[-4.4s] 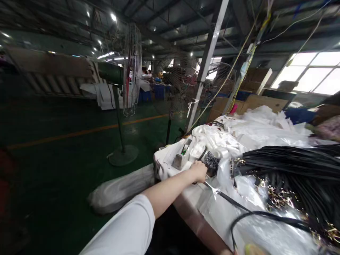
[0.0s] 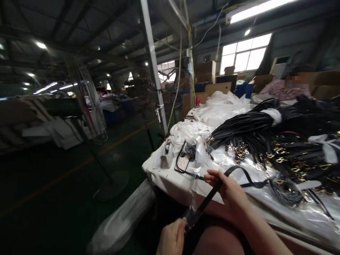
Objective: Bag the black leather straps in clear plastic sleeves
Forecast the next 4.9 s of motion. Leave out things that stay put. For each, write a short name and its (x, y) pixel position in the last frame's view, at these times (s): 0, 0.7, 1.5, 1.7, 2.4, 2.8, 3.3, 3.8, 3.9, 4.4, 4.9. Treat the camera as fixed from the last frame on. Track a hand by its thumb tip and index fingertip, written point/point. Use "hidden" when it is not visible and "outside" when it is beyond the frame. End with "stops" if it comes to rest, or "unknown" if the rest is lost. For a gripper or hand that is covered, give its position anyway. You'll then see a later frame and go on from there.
black leather strap with gold buckle: (214, 191) (232, 189) (243, 179) (228, 186) (240, 185) (248, 186) (213, 188) (206, 192) (202, 190) (209, 197) (229, 181)
clear plastic sleeve: (190, 215) (225, 193) (228, 194) (222, 193) (218, 197) (220, 198) (188, 197) (185, 198) (183, 201) (196, 205) (214, 199)
coiled black strap in plastic: (287, 191) (287, 191) (287, 191) (287, 191) (295, 219) (317, 219) (286, 176) (238, 162) stops
left hand: (184, 222)/(187, 241) (217, 195)/(221, 209) (224, 187)/(227, 202) (218, 187)/(221, 203) (213, 193)/(215, 206) (215, 190)/(217, 205) (182, 194)/(182, 206) (178, 198)/(181, 211) (177, 202)/(179, 216) (192, 198)/(193, 215) (212, 190)/(224, 206)
right hand: (216, 173)/(206, 176) (229, 179)/(222, 180) (260, 150)/(251, 149) (237, 166)/(229, 167) (273, 214)/(282, 203) (312, 227)/(318, 223) (282, 185)/(282, 175) (204, 196)/(194, 204) (204, 188)/(198, 191) (214, 186)/(207, 183) (246, 138)/(232, 137)

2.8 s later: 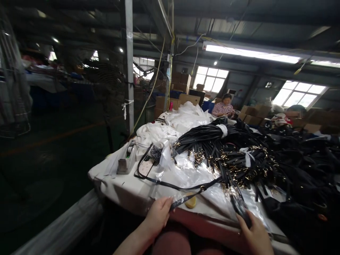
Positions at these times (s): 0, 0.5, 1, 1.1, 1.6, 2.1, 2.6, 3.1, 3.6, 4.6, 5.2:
black leather strap with gold buckle: (202, 189) (172, 194) (165, 198) (162, 197) (167, 204) (187, 186) (207, 183) (211, 192) (211, 197) (211, 173) (231, 139)
clear plastic sleeve: (178, 203) (144, 207) (141, 209) (139, 212) (152, 215) (171, 206) (191, 204) (194, 221) (189, 228) hidden hidden
coiled black strap in plastic: (240, 209) (227, 178) (197, 166) stops
left hand: (174, 196)/(173, 211) (137, 205)/(136, 219) (132, 210)/(133, 226) (131, 215)/(130, 232) (149, 207)/(147, 227) (170, 198)/(180, 211) (192, 218)/(195, 214) outside/(205, 238) outside/(216, 230) (210, 156)/(214, 170) (239, 115)/(235, 141)
right hand: (237, 216)/(240, 212) (224, 186)/(225, 178) (162, 203)/(151, 214) (164, 194)/(157, 199) (173, 192)/(168, 189) (205, 146)/(195, 145) (222, 138)/(207, 138) (226, 146)/(210, 143) (224, 153)/(208, 150) (210, 140)/(188, 152) (257, 87)/(224, 104)

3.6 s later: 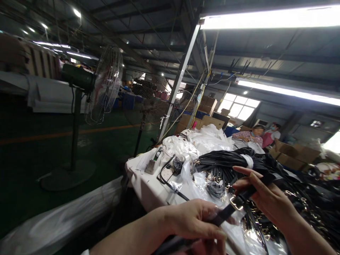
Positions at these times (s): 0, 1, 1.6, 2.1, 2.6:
black leather strap with gold buckle: (236, 203) (238, 184) (258, 163) (202, 218) outside
clear plastic sleeve: (219, 215) hidden hidden (199, 222) outside
left hand: (229, 238)/(238, 230) (240, 170)/(240, 185) (265, 147)/(262, 166) (182, 117)/(188, 127) (161, 249)/(153, 250)
right hand: (251, 174)/(236, 169) (242, 159)/(220, 165) (280, 133)/(255, 137) unknown

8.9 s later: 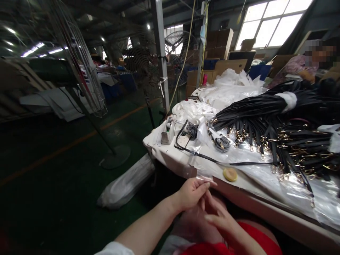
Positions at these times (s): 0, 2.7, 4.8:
black leather strap with gold buckle: (222, 143) (222, 143) outside
clear plastic sleeve: (202, 186) (211, 197) hidden
left hand: (211, 183)/(217, 185) (211, 210)/(209, 211) unknown
right hand: (205, 218)/(196, 199) (212, 194)/(219, 202) (308, 98)/(299, 104)

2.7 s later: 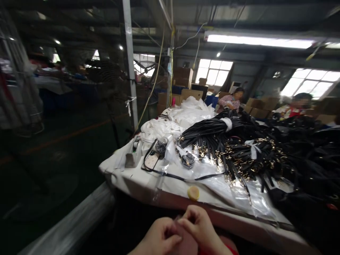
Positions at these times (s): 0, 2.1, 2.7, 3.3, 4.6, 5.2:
black leather strap with gold buckle: (187, 160) (239, 96) hidden hidden hidden hidden
black leather strap with gold clasp: (178, 178) (178, 178) (171, 185) (195, 215) (211, 186) (226, 184)
clear plastic sleeve: (178, 223) hidden (172, 235) (177, 246) (177, 249) (170, 247)
right hand: (179, 220)/(186, 227) (232, 126)/(229, 129) (172, 184)/(171, 185) (198, 207)/(203, 209) (185, 216)/(181, 219) (207, 207)/(199, 203)

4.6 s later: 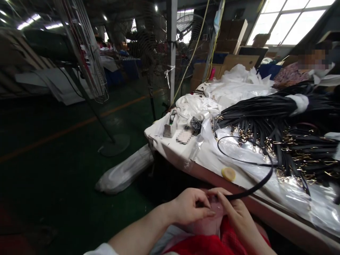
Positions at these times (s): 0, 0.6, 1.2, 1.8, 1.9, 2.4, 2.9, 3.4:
black leather strap with gold clasp: (268, 174) (302, 179) (279, 167) (285, 173) (283, 173) (268, 167) (226, 160) (235, 161)
clear plastic sleeve: (212, 211) (205, 206) (207, 210) (207, 211) (207, 212) (210, 211) (208, 199) (213, 202)
left hand: (218, 215)/(212, 215) (210, 203)/(204, 205) (210, 196)/(211, 208) (209, 193)/(213, 202) (209, 194)/(214, 203) (212, 192)/(217, 201) (206, 185)/(211, 188) (216, 204)/(209, 204)
right hand: (224, 190)/(216, 190) (255, 192)/(242, 185) (244, 186)/(232, 182) (249, 193)/(237, 187) (247, 193)/(235, 187) (236, 192)/(224, 186) (217, 201)/(211, 194) (222, 198)/(219, 197)

